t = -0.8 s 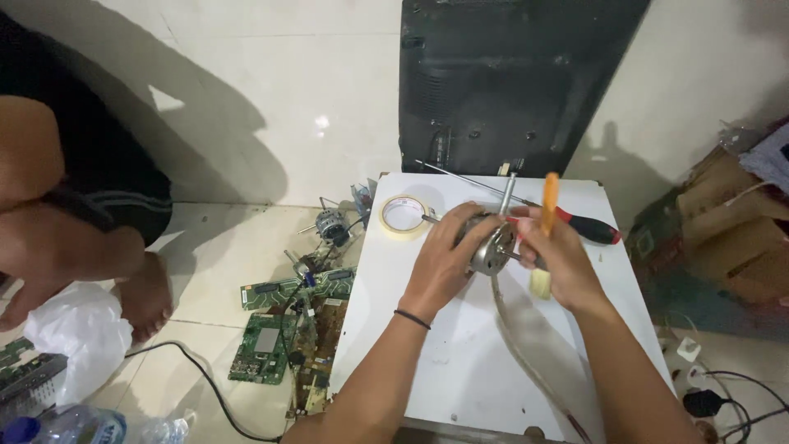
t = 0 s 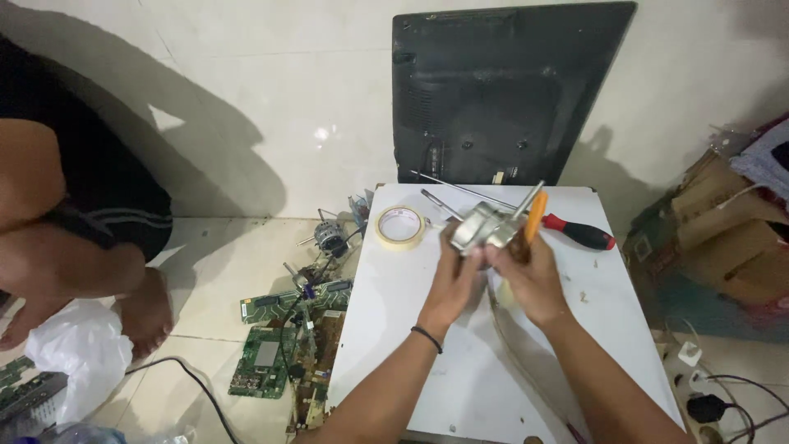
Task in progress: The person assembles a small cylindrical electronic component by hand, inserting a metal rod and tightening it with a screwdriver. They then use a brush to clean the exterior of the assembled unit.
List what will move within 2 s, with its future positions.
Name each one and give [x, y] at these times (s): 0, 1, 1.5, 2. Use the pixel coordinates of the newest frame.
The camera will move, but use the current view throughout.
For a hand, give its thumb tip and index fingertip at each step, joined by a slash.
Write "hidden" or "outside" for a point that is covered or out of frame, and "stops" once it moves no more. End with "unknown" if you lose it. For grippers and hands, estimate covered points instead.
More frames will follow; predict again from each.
small metal electric motor with shaft and cable: [486, 231] [435, 238] [447, 240] [450, 241]
orange-handled paint brush: [525, 241] [563, 229] [561, 229] [567, 222]
left hand: [474, 247]/[462, 220] [446, 229]/[422, 221] [473, 250]/[440, 220] [477, 257]/[443, 218]
right hand: [498, 239]/[502, 236] [541, 216]/[536, 205] [536, 217]/[533, 214] [547, 212]/[540, 208]

